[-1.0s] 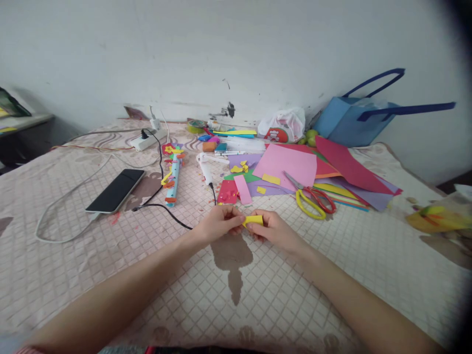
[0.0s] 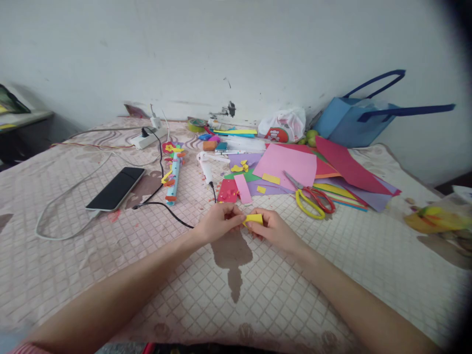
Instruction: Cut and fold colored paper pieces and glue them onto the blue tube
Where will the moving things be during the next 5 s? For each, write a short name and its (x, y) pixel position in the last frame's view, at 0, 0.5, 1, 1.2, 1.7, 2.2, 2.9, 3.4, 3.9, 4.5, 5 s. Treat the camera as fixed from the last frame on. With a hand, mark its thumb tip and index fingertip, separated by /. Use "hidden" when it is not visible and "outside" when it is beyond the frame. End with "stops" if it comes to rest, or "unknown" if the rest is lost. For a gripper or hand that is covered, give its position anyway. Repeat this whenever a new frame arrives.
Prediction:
small yellow paper piece: (254, 219) (250, 216) (249, 214) (250, 218) (250, 216) (249, 216) (248, 218) (249, 214) (244, 206) stops
red and yellow scissors: (309, 198) (309, 198) (309, 198) (309, 198) (309, 198) (309, 198) (309, 198) (309, 198) (309, 198) (307, 194) (317, 186)
left hand: (249, 218)/(244, 223) (246, 214)/(242, 221) (248, 218)/(241, 224) (250, 223)/(241, 227) (246, 213)/(241, 219) (246, 214)/(243, 220) (243, 207)/(241, 216) (247, 217)/(242, 222) (242, 210)/(239, 215) stops
right hand: (247, 224)/(250, 226) (246, 226)/(246, 224) (250, 216)/(254, 222) (250, 217)/(250, 220) (248, 222)/(247, 223) (248, 221)/(248, 223) (249, 220)/(250, 222) (248, 223)/(247, 222) (294, 195)/(288, 197) (301, 197)/(313, 196) (308, 187)/(316, 193)

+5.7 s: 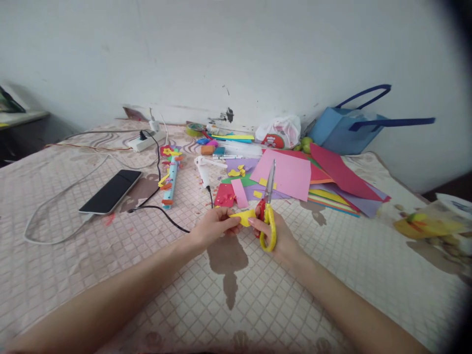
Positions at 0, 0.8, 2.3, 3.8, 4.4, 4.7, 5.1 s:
red and yellow scissors: (268, 209) (268, 209) (268, 209) (268, 209) (255, 211) (258, 209) (263, 209)
left hand: (243, 219)/(240, 224) (247, 223)/(244, 226) (245, 223)/(241, 226) (246, 223)/(244, 226) (247, 225)/(247, 226) (244, 218)/(241, 223) (242, 216)/(239, 212)

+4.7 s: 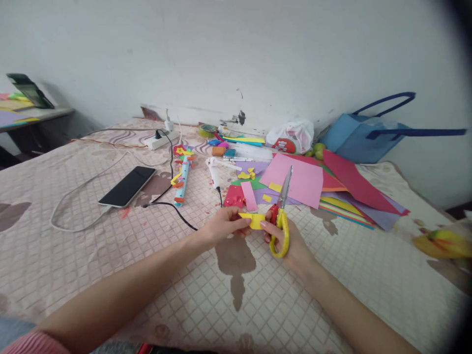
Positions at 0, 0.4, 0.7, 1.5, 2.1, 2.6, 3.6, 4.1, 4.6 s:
small yellow paper piece: (254, 220) (252, 219) (246, 228) (246, 227) (255, 223) (254, 221) (258, 221) (260, 219) (265, 215)
left hand: (254, 221)/(251, 225) (252, 219)/(249, 215) (262, 237)/(263, 228) (242, 203)/(238, 204) (252, 219)/(246, 226) (256, 229)/(254, 235) (252, 219)/(247, 224) (245, 207)/(249, 219) (241, 206)/(239, 201)
right hand: (261, 222)/(267, 220) (260, 222)/(266, 222) (255, 232)/(264, 225) (256, 230)/(263, 225) (263, 222)/(268, 221) (264, 221)/(269, 220) (255, 227)/(264, 222) (259, 225)/(265, 219) (264, 222)/(271, 219)

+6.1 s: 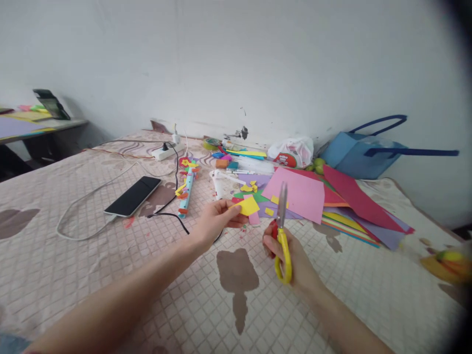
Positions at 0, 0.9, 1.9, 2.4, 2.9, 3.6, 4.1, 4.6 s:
small yellow paper piece: (249, 206) (258, 231) (235, 189) (246, 200) stops
red and yellow scissors: (282, 233) (289, 227) (266, 246) stops
left hand: (242, 207)/(239, 212) (255, 228)/(250, 233) (228, 192)/(226, 197) (239, 200)/(235, 206) stops
right hand: (264, 236)/(268, 240) (272, 226)/(277, 231) (258, 251)/(255, 254) (255, 252)/(253, 257) (252, 255)/(253, 257) (252, 253)/(253, 258) (253, 252)/(253, 257) (253, 248)/(257, 262)

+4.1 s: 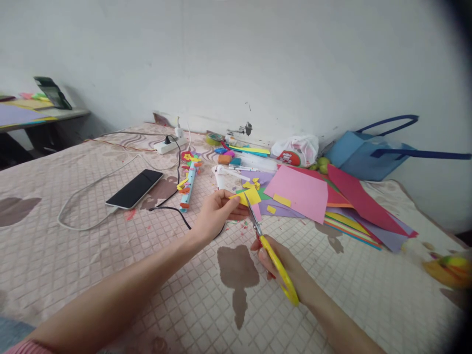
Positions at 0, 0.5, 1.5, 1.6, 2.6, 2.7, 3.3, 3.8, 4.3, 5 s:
small yellow paper piece: (249, 197) (249, 197) (247, 197) (248, 197) (252, 204) (252, 204) (251, 225) (259, 246) (259, 239) (257, 236)
red and yellow scissors: (266, 244) (266, 243) (263, 242) (264, 242) (266, 243) (265, 242) (303, 218) (305, 222) stops
left hand: (243, 197)/(237, 202) (244, 197)/(237, 202) (242, 197)/(238, 202) (242, 197)/(238, 202) (247, 203)/(242, 207) (246, 203)/(242, 207) (254, 224)/(248, 230) (264, 243)/(256, 247) (262, 235)/(255, 239) (251, 237)/(254, 233)
right hand: (255, 249)/(254, 254) (255, 246)/(258, 259) (251, 250)/(259, 258) (252, 249)/(259, 258) (254, 247)/(262, 261) (253, 247)/(261, 261) (300, 222)/(307, 217) (260, 243)/(257, 246) (258, 241)/(263, 248) (269, 239)/(261, 235)

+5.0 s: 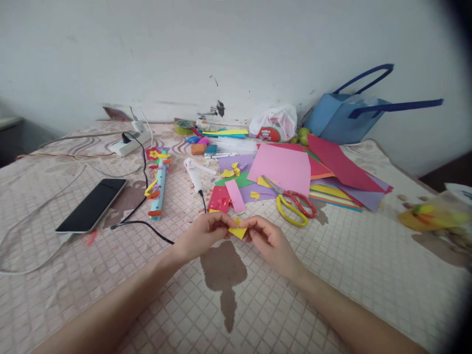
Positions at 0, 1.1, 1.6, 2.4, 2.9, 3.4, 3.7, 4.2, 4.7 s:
left hand: (231, 234)/(235, 229) (238, 229)/(233, 228) (238, 229)/(231, 223) (239, 229)/(237, 233) (241, 231)/(238, 233) (242, 237)/(237, 240) (245, 243)/(239, 245) (241, 231)/(237, 240) (246, 239)/(239, 246)
right hand: (250, 231)/(242, 229) (241, 231)/(242, 232) (240, 231)/(243, 224) (242, 229)/(244, 234) (242, 228)/(245, 235) (242, 231)/(244, 237) (244, 239)/(247, 246) (245, 234)/(249, 242) (243, 232)/(248, 241)

